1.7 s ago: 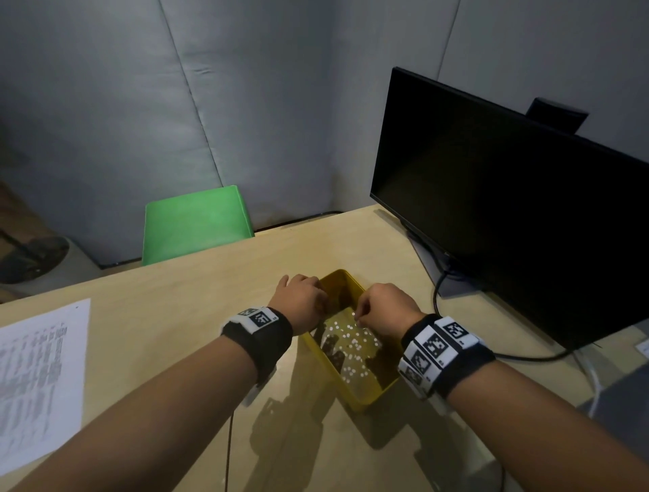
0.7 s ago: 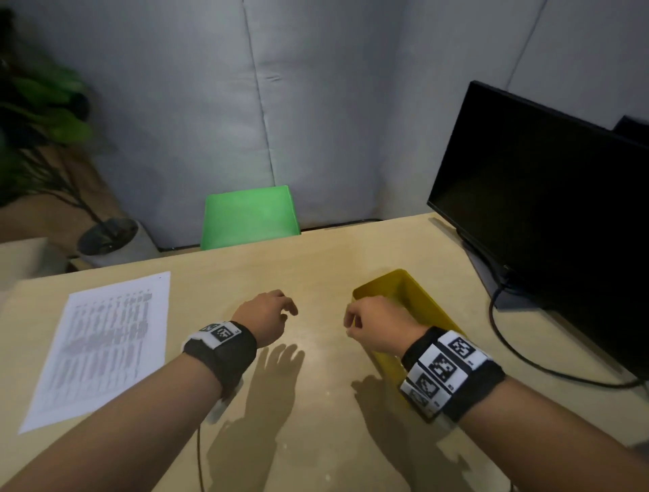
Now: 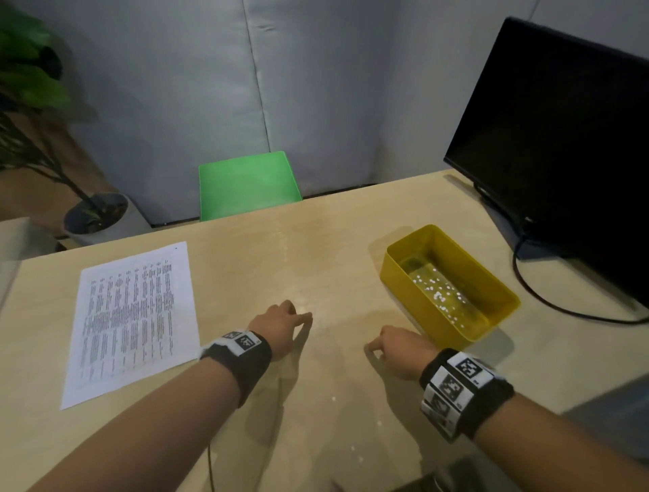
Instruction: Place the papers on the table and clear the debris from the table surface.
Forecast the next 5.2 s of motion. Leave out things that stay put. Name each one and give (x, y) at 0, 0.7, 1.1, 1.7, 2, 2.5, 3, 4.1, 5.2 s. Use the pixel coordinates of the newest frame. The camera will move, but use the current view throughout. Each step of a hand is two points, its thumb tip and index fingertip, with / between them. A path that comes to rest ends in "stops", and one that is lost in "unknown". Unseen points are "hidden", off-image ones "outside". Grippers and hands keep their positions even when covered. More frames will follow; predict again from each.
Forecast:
tiny white paper dot: hidden (301, 318) (303, 314) (307, 307) (383, 283) hidden hidden hidden hidden
left hand: (294, 328)/(313, 315) (306, 319)/(311, 315) (299, 316)/(300, 317) (320, 306)/(321, 310) (387, 280)/(385, 284) (441, 271)/(438, 271) (427, 273)/(427, 274) (276, 334)/(280, 323) (299, 409)/(339, 387)
right hand: (390, 351)/(365, 346) (374, 349)/(367, 350) (385, 343)/(380, 345) (383, 320)/(379, 324) (425, 278)/(424, 280) (474, 281)/(472, 279) (473, 283)/(468, 281) (333, 319)/(322, 306) (332, 322)/(314, 306)

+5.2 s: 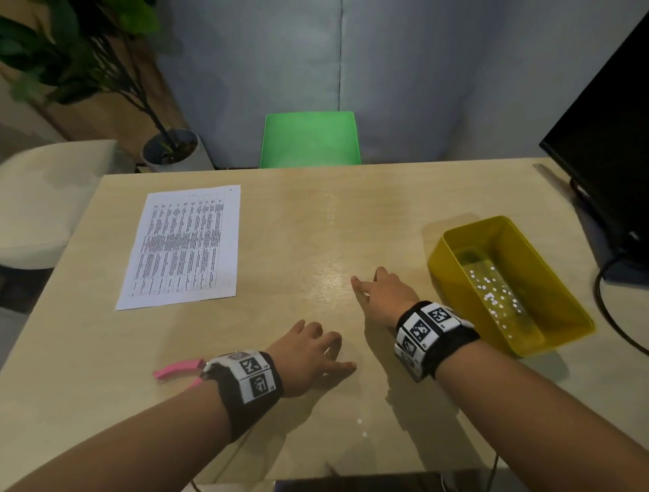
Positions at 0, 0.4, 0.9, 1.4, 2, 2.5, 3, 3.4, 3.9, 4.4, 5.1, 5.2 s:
tiny white paper dot: (359, 420) (359, 420) (359, 420) (359, 420) (359, 420) (359, 420) (359, 420) (359, 420) (359, 420) (359, 420) (352, 352) (351, 343)
left hand: (314, 370)/(359, 361) (321, 371)/(357, 358) (338, 365)/(333, 363) (355, 326)/(356, 326) (486, 244)/(476, 246) (512, 262)/(504, 265) (512, 260)/(505, 263) (510, 262)/(506, 259) (450, 298)/(449, 295) (361, 417)/(350, 375) (365, 375)/(358, 347) (361, 354)/(359, 345)
right hand: (366, 297)/(351, 276) (361, 293)/(350, 281) (370, 291)/(364, 296) (379, 286)/(377, 291) (532, 262)/(528, 264) (533, 281)/(523, 284) (538, 281)/(538, 282) (543, 279)/(534, 278) (456, 323)/(449, 319) (384, 412)/(393, 390) (384, 378)/(384, 368) (389, 366)/(387, 364)

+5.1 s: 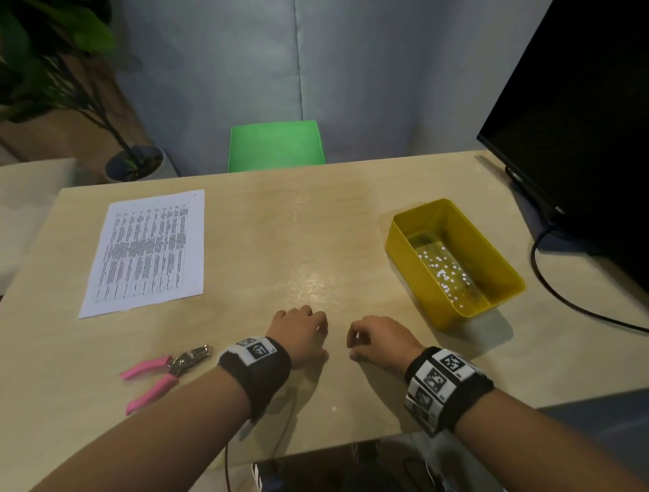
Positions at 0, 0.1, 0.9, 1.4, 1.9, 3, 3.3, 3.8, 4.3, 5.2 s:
tiny white paper dot: (318, 334) (317, 326) (323, 301) (322, 299) (320, 298) (326, 284) hidden hidden hidden hidden
left hand: (331, 353)/(324, 330) (326, 335)/(325, 327) (339, 299)/(336, 300) (333, 302)/(331, 305) (334, 296)/(332, 298) (342, 282)/(340, 284) (385, 254)/(379, 256) (460, 229)/(450, 225) (465, 220)/(453, 223) (387, 242)/(385, 219)
right hand: (349, 355)/(349, 345) (353, 342)/(352, 342) (359, 336)/(360, 328) (361, 337)/(359, 326) (362, 323)/(362, 324) (360, 292)/(358, 294) (392, 255)/(393, 257) (489, 238)/(487, 240) (489, 233)/(486, 236) (415, 261)/(416, 255)

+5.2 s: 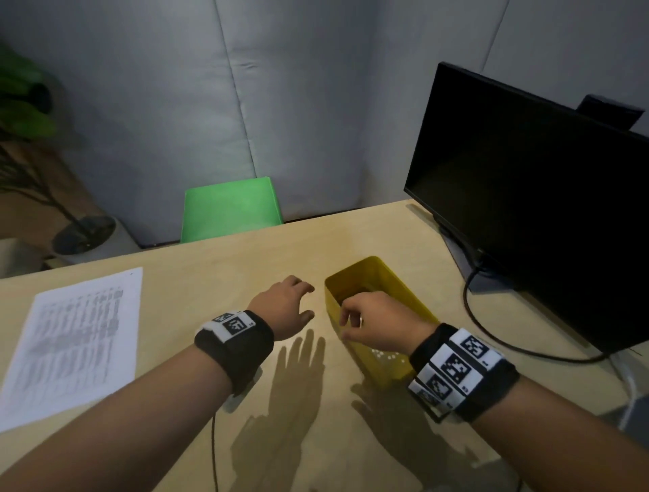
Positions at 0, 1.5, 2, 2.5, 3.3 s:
left hand: (317, 309)/(315, 284) (231, 405)/(232, 394) (231, 390)/(235, 385) (269, 316)/(268, 317) (347, 305)/(349, 301)
right hand: (338, 330)/(341, 323) (260, 471)/(258, 432) (264, 411)/(271, 407) (297, 324)/(307, 324) (395, 296)/(390, 298)

